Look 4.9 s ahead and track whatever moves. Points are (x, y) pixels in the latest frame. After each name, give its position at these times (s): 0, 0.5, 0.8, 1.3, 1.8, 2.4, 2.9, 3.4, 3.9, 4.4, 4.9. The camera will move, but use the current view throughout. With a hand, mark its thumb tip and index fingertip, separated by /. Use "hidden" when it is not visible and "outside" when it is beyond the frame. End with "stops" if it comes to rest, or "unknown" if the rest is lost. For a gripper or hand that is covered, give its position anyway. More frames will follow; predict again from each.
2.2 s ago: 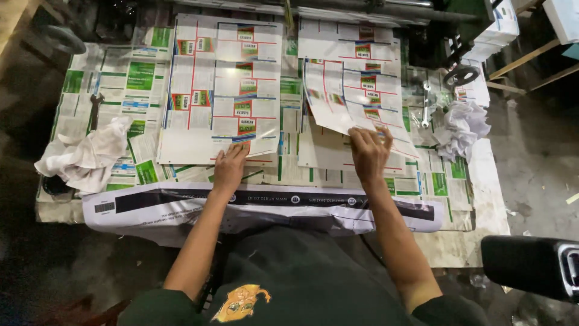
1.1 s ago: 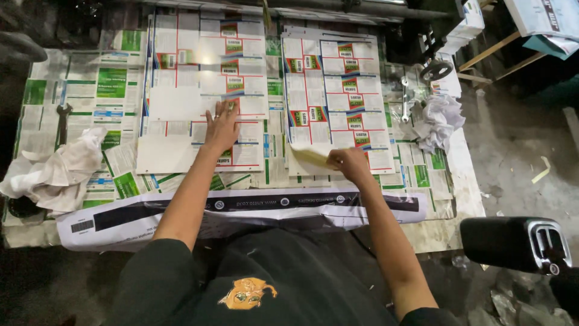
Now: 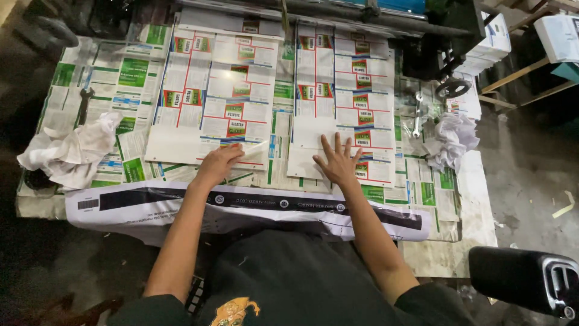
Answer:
printed packaging sheet: (346, 91) (349, 49) (349, 49) (349, 49) hidden hidden hidden hidden hidden hidden hidden
printed packaging sheet: (217, 95) (217, 87) (220, 66) (219, 94) (215, 81) (219, 44) (230, 23) (230, 23) hidden hidden hidden
printed packaging sheet: (342, 170) (342, 170) (342, 170) (353, 110) (344, 116) (345, 98) (343, 95) (350, 78) (351, 51) (351, 51) hidden
printed packaging sheet: hidden hidden hidden hidden (210, 115) (210, 115) (210, 115) (228, 91) (232, 81) (229, 88) (221, 75)
printed packaging sheet: hidden hidden hidden hidden hidden hidden hidden (344, 159) (344, 159) (350, 113) (348, 113)
left hand: (240, 160)/(242, 152) (237, 148)/(240, 140) (220, 116)/(223, 102) (244, 167)/(246, 154) (245, 151)/(248, 139) (253, 129)/(250, 108) (235, 169)/(237, 153) (236, 160)/(239, 145) (241, 164)/(243, 149) (243, 159)/(245, 145) (248, 144)/(249, 131)
right hand: (314, 158)/(323, 135) (310, 152)/(318, 130) (307, 166)/(324, 140) (337, 173)/(329, 165) (334, 188)/(331, 178) (333, 174)/(329, 160) (313, 177)/(321, 154) (313, 146)/(322, 123) (319, 178)/(320, 153) (338, 166)/(338, 169) (336, 166)/(337, 169)

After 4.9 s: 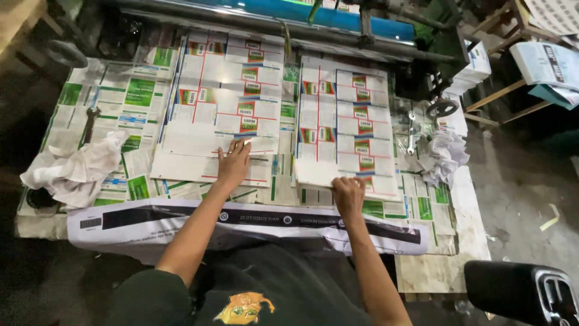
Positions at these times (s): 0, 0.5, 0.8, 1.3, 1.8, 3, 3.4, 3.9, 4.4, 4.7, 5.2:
printed packaging sheet: (224, 91) (223, 80) (233, 61) (233, 61) hidden hidden hidden hidden hidden hidden hidden
printed packaging sheet: (346, 125) (345, 116) (339, 123) (346, 120) (349, 111) (351, 61) hidden hidden hidden hidden hidden
printed packaging sheet: (210, 168) (210, 168) (210, 168) (243, 126) (265, 114) (231, 99) (230, 98) (230, 61) (230, 61) (230, 61) hidden
printed packaging sheet: hidden hidden hidden hidden (347, 183) (352, 122) (350, 109) (350, 115) (349, 122) (348, 128) (348, 72)
printed packaging sheet: hidden hidden hidden hidden hidden hidden (236, 149) (236, 149) (234, 145) (215, 162) (246, 111)
left hand: (248, 156)/(249, 144) (250, 140)/(248, 122) (259, 181)/(252, 158) (245, 179)/(247, 171) (246, 173)/(243, 171) (241, 167)/(246, 157) (244, 155)/(248, 147) (254, 156)/(251, 135) (247, 180)/(249, 172) (252, 180)/(252, 174) (244, 178)/(249, 164)
right hand: (336, 176)/(337, 179) (346, 174)/(344, 163) (325, 202)/(325, 183) (315, 192)/(323, 167) (314, 166)/(325, 143) (330, 180)/(328, 172) (341, 165)/(337, 158) (323, 200)/(331, 178) (316, 181)/(326, 158) (314, 165)/(324, 143) (318, 192)/(322, 166)

